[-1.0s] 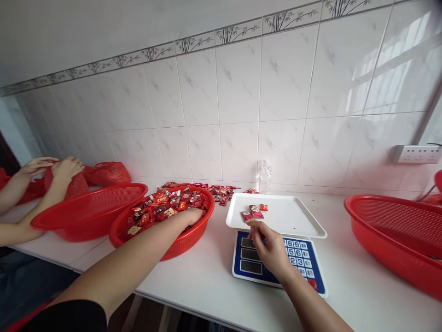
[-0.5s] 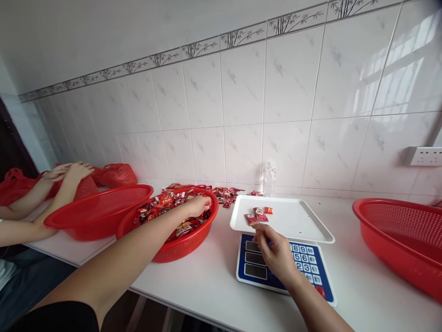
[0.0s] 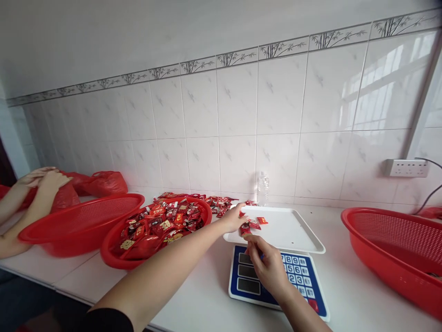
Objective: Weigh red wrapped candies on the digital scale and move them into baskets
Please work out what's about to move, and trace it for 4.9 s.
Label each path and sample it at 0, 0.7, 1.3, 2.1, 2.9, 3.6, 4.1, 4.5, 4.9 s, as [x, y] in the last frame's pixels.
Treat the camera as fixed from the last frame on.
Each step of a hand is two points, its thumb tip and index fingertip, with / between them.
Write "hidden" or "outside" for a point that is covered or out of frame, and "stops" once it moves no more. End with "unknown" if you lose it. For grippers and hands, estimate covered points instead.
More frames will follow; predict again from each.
small orange-red wrapped candy: hidden hidden hidden hidden hidden hidden [233, 208] [251, 215] [251, 215]
left hand: [249, 218]/[247, 207] [211, 201]/[212, 201] [208, 217]/[206, 226] [208, 217]/[207, 224] [200, 226]/[201, 225] [203, 222]/[203, 225] [230, 212]/[235, 212] [251, 210]/[253, 202] [225, 222]/[226, 219]
right hand: [251, 244]/[244, 241] [250, 247]/[242, 243] [247, 250]/[242, 248] [246, 250]/[239, 248] [247, 248]/[239, 245] [247, 248]/[238, 245] [247, 248]/[238, 245] [248, 246]/[237, 242] [245, 249]/[236, 246]

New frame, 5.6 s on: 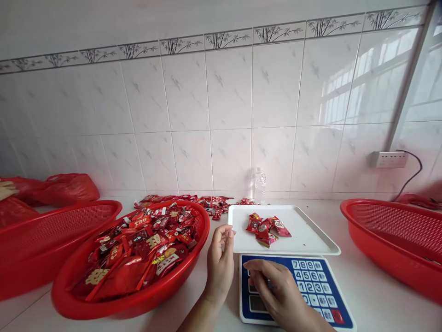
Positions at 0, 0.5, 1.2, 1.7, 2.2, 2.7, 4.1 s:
bunch of red wrapped candies: [267, 229] [267, 229] [254, 223] [253, 222] [312, 197] hidden hidden
right hand: [256, 274]/[246, 271] [264, 241]/[259, 234] [247, 233]/[246, 218] [249, 228]/[253, 226] [304, 198]/[312, 204] [365, 225]/[379, 233] [351, 215]/[349, 216]

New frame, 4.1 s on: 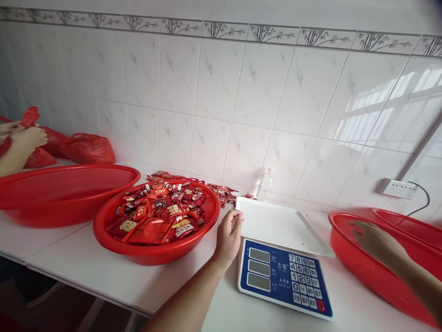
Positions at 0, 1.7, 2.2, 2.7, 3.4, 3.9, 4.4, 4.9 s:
handful of red and orange candies: hidden hidden [213, 189] [272, 218] [288, 232] stops
dark red wrapped candies: hidden hidden hidden hidden hidden hidden [207, 214] [235, 188]
right hand: [349, 225]/[346, 226] [302, 231]/[296, 227] [303, 230]/[297, 227] [305, 228]/[297, 224] [300, 232]/[295, 229] stops

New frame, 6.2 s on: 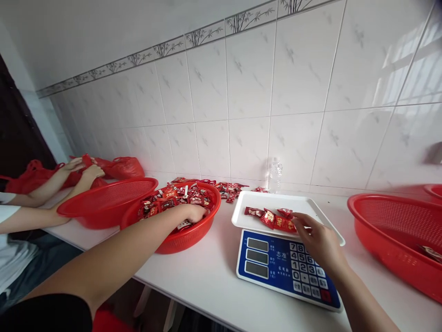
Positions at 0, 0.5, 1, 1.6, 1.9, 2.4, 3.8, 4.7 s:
handful of red and orange candies: [285, 221] [285, 221] [285, 221] [285, 221] [285, 221] [285, 221] [260, 208] [241, 208]
flat red candy packet: hidden hidden [200, 213] [226, 185] [259, 214] [257, 207] [257, 207] [250, 207]
left hand: [201, 227]/[207, 223] [207, 215]/[202, 214] [197, 224]/[196, 222] [228, 189]/[221, 193] [272, 226]/[270, 218] [236, 191]/[243, 190] [226, 205]/[233, 207] [224, 205]/[230, 208]
right hand: [295, 222]/[291, 218] [296, 221]/[292, 218] [295, 222]/[292, 218] [295, 221]/[291, 218] [296, 219]/[290, 216] [296, 218]/[291, 215] [274, 212]/[277, 210] [239, 211]/[244, 200]

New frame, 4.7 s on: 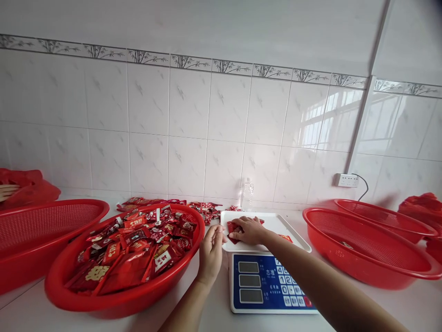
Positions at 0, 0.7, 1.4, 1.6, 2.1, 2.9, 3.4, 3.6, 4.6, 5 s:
flat red candy packet: [234, 230] [244, 214] hidden hidden hidden hidden hidden hidden hidden hidden
right hand: [230, 235]/[231, 223] [243, 205]/[247, 207] [256, 230]/[258, 222] [252, 228]/[255, 220] [252, 227]/[257, 226] [262, 213]/[263, 215] [262, 231]/[265, 228] [260, 232]/[263, 226] [266, 230]/[264, 221] [262, 235]/[261, 226]

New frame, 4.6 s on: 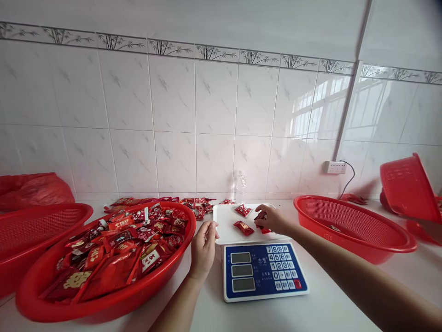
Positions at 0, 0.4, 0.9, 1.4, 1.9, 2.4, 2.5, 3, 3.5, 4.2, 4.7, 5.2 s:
handful of red and orange candies: [249, 221] [249, 221] [249, 221] [249, 221] [249, 221] [237, 219] [235, 219] [237, 223] [247, 227] [244, 225] stops
left hand: [214, 225]/[218, 228] [214, 225]/[218, 228] [214, 226]/[218, 228] [215, 225]/[219, 228] [215, 226]/[220, 229] [215, 226]/[220, 231] [216, 226]/[219, 231] [215, 227]/[219, 229] [217, 227]/[221, 230] [217, 227]/[221, 232] [228, 239]/[229, 231] [230, 239]/[231, 228]
right hand: [256, 222]/[255, 214] [253, 227]/[252, 218] [252, 223]/[250, 217] [251, 222]/[248, 218] [245, 208]/[247, 203] [227, 230]/[228, 218] [227, 229]/[227, 216] [232, 230]/[231, 213] [269, 234]/[258, 224] [257, 228]/[248, 214] [254, 202]/[249, 200] [224, 215]/[222, 211]

